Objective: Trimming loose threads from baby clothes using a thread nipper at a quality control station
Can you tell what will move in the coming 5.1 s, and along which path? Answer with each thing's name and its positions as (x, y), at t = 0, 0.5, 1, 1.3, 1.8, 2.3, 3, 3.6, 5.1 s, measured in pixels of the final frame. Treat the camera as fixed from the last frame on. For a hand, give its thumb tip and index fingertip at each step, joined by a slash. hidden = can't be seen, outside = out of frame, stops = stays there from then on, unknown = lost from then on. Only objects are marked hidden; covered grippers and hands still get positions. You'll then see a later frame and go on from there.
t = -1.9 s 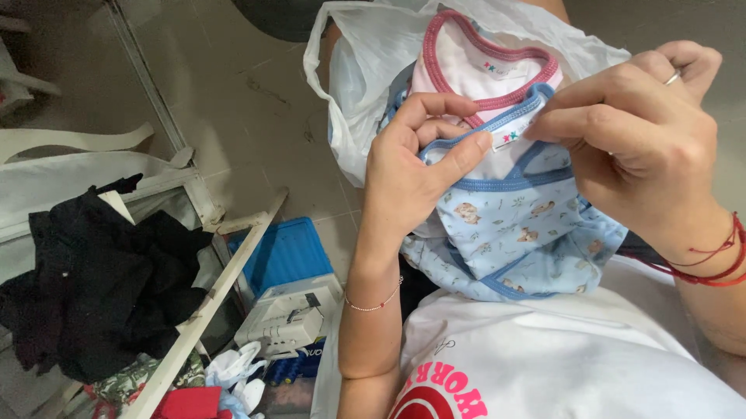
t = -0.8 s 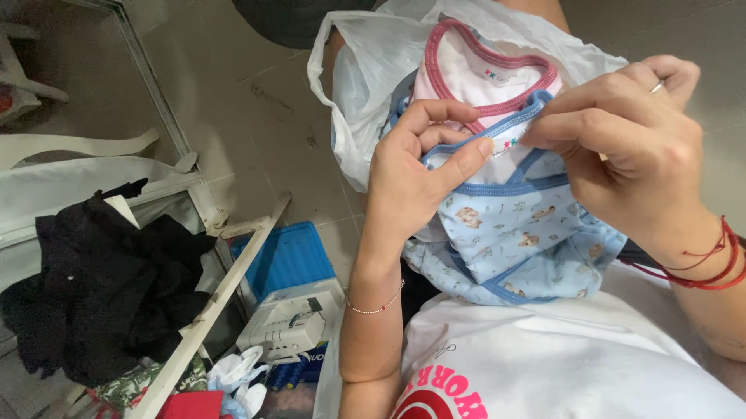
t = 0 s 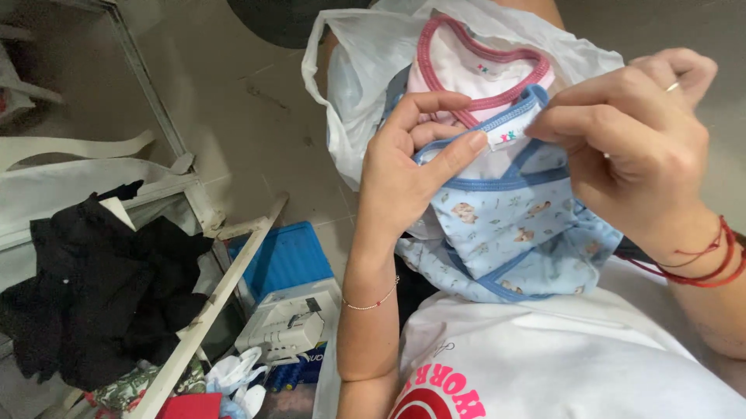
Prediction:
green-handled seam ripper: hidden hidden hidden hidden hidden hidden hidden (548, 171) (591, 144)
left hand: (481, 139)/(466, 107) (482, 144)/(464, 106) (491, 150)/(465, 106) (486, 148)/(463, 105) (486, 152)/(467, 93) (504, 163)/(471, 95) (482, 142)/(465, 96) (482, 141)/(465, 96) (475, 137)/(465, 94)
right hand: (571, 98)/(539, 134) (579, 92)/(526, 126) (546, 110)/(532, 136) (597, 92)/(541, 132) (584, 106)/(521, 133) (523, 129)/(529, 146) (582, 104)/(536, 139) (535, 128)/(502, 141) (528, 128)/(560, 114)

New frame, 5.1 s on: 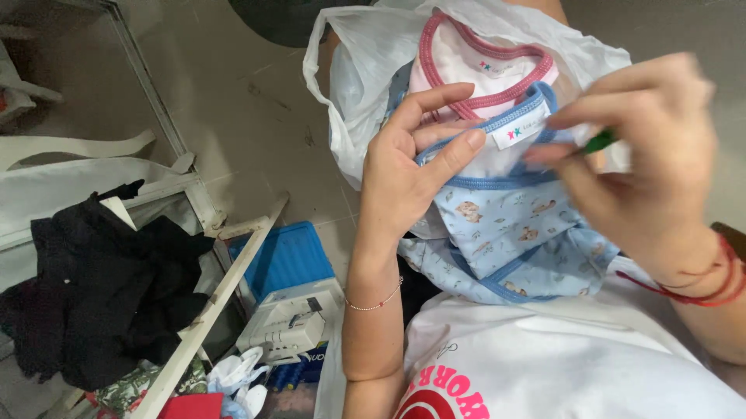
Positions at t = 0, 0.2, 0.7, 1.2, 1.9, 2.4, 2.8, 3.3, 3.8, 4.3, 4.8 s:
blue printed baby bodysuit: (512, 212) (511, 212) (506, 213) (507, 209) (545, 199) (543, 202) (545, 200) (541, 207) (538, 211) (550, 208) (570, 207)
green-handled seam ripper: (596, 143) (534, 153) (538, 166) (663, 117) (619, 111) (654, 93) (610, 126) (626, 133) (639, 133) (643, 95) (674, 196)
small white clothing label: (519, 130) (492, 140) (501, 135) (510, 130) (541, 116) (552, 118) (547, 116) (557, 121) (563, 123) (567, 123) hidden
left hand: (478, 136)/(468, 92) (479, 138)/(470, 99) (482, 141)/(469, 99) (472, 131)/(466, 102) (541, 118)/(539, 118) (544, 121)/(541, 119) (541, 123)/(536, 114) (559, 121)/(556, 119) (526, 116)/(523, 119) (561, 131)/(544, 118) (550, 211)/(557, 210)
right hand: (531, 127)/(564, 113) (511, 126)/(506, 139) (537, 138)/(514, 162) (638, 106)/(622, 110) (580, 110)/(590, 107) (613, 82)/(571, 111) (553, 125)/(552, 104) (557, 127)/(567, 120) (564, 131)/(576, 117) (586, 111)/(583, 94) (613, 244)/(602, 196)

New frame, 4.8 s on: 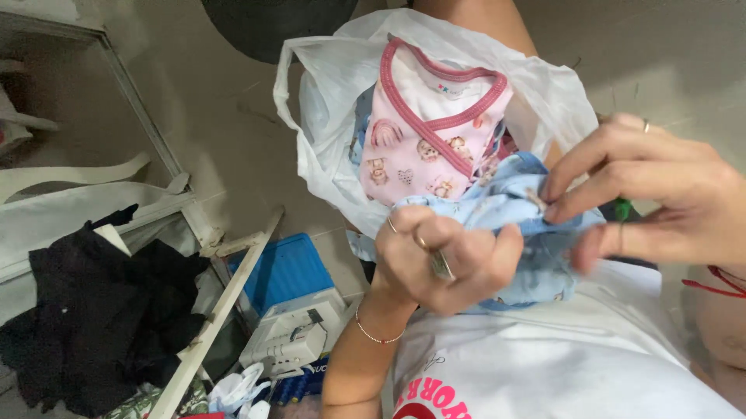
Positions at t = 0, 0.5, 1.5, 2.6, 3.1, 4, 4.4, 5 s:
blue printed baby bodysuit: (522, 227) (516, 230) (500, 234) (497, 229) (495, 227) (520, 220) (524, 226) (523, 227)
green-handled seam ripper: (622, 211) (562, 216) (616, 164) (628, 143) (627, 137) (620, 199) (617, 224) (639, 209)
small white clothing label: hidden hidden (510, 182) (447, 191) (444, 184) hidden hidden hidden
left hand: (504, 232)/(512, 230) (517, 254)/(517, 254) (500, 193)/(479, 169) (443, 197)/(431, 193) (450, 190)/(437, 183) (521, 282)/(529, 284) (534, 271)/(544, 276) (528, 271)/(541, 271)
right hand: (570, 259)/(558, 212) (601, 187)/(564, 201) (531, 166)/(525, 151) (545, 131)/(553, 142) (544, 129)/(549, 140) (611, 265)/(576, 251) (625, 229)/(599, 205) (633, 215)/(601, 189)

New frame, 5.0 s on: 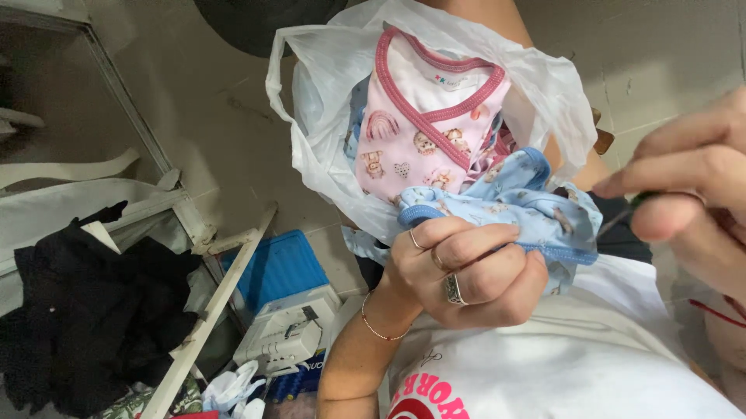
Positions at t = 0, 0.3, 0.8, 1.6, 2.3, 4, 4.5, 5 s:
blue printed baby bodysuit: (521, 222) (514, 211) (527, 210) (502, 233) (506, 232) (493, 220) (500, 221) (500, 221)
green-handled seam ripper: (635, 204) (655, 260) (642, 226) (624, 240) (585, 194) (689, 9) hidden hidden
left hand: (526, 266)/(538, 266) (523, 261)/(534, 269) (533, 253)/(542, 258) (458, 273)/(454, 291) (459, 271)/(458, 289) (414, 207)/(417, 200) (419, 208)/(409, 208) (428, 226)/(417, 223)
right hand: (630, 209)/(598, 184) (557, 253)/(548, 234) (627, 225)/(669, 80) (532, 248)/(542, 217) (566, 197)/(518, 207) (706, 20)/outside unknown

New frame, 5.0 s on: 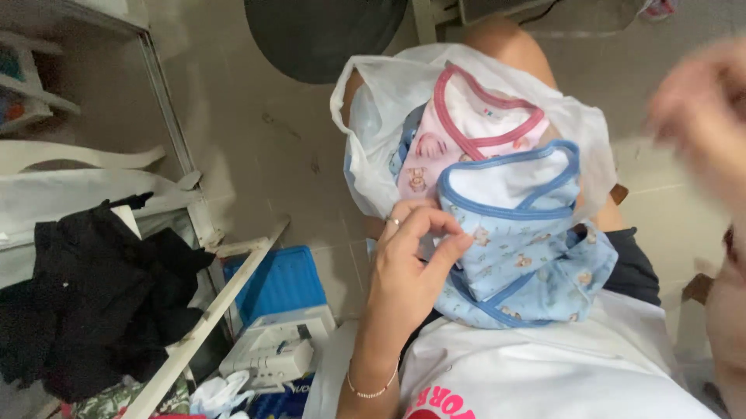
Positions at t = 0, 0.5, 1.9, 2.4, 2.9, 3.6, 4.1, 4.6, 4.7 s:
blue printed baby bodysuit: (521, 242) (541, 298) (510, 236) (489, 240) (485, 215) (485, 215) (489, 237) stops
small white clothing label: hidden hidden (470, 296) (463, 253) (490, 241) (503, 229) (476, 169) stops
left hand: (464, 238)/(455, 235) (499, 378)/(497, 382) (463, 294)/(452, 295) (454, 256)/(445, 255) (488, 246)/(479, 236) (491, 233)/(491, 226) (420, 180)/(420, 168) (454, 173)/(444, 176) (448, 172)/(438, 176)
right hand: (626, 131)/(629, 138) (642, 334)/(624, 323) (569, 252)/(629, 203) (520, 230)/(533, 204) (507, 260)/(508, 239) (518, 234)/(518, 227) (499, 174)/(505, 166) (498, 170)/(494, 167) (493, 170)/(491, 163)

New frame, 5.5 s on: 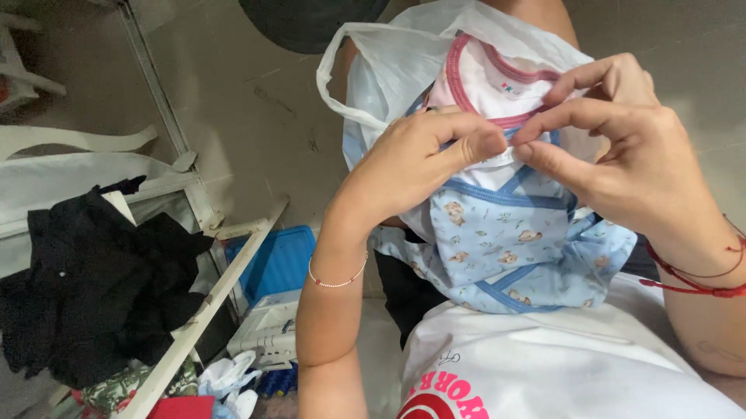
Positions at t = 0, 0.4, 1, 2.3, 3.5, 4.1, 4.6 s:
small white clothing label: (511, 149) (485, 162) (493, 162) (501, 160) (491, 157) stops
left hand: (503, 136)/(500, 156) (504, 174)/(499, 149) (465, 172)/(473, 148) (469, 161)/(454, 147) (458, 163)/(457, 146) (463, 162)/(458, 148) (465, 163)/(461, 151)
right hand: (516, 148)/(519, 134) (513, 149)/(519, 117) (527, 154)/(531, 137) (558, 120)/(528, 116) (525, 150)/(532, 118) (525, 148)/(534, 110) (523, 151)/(527, 115)

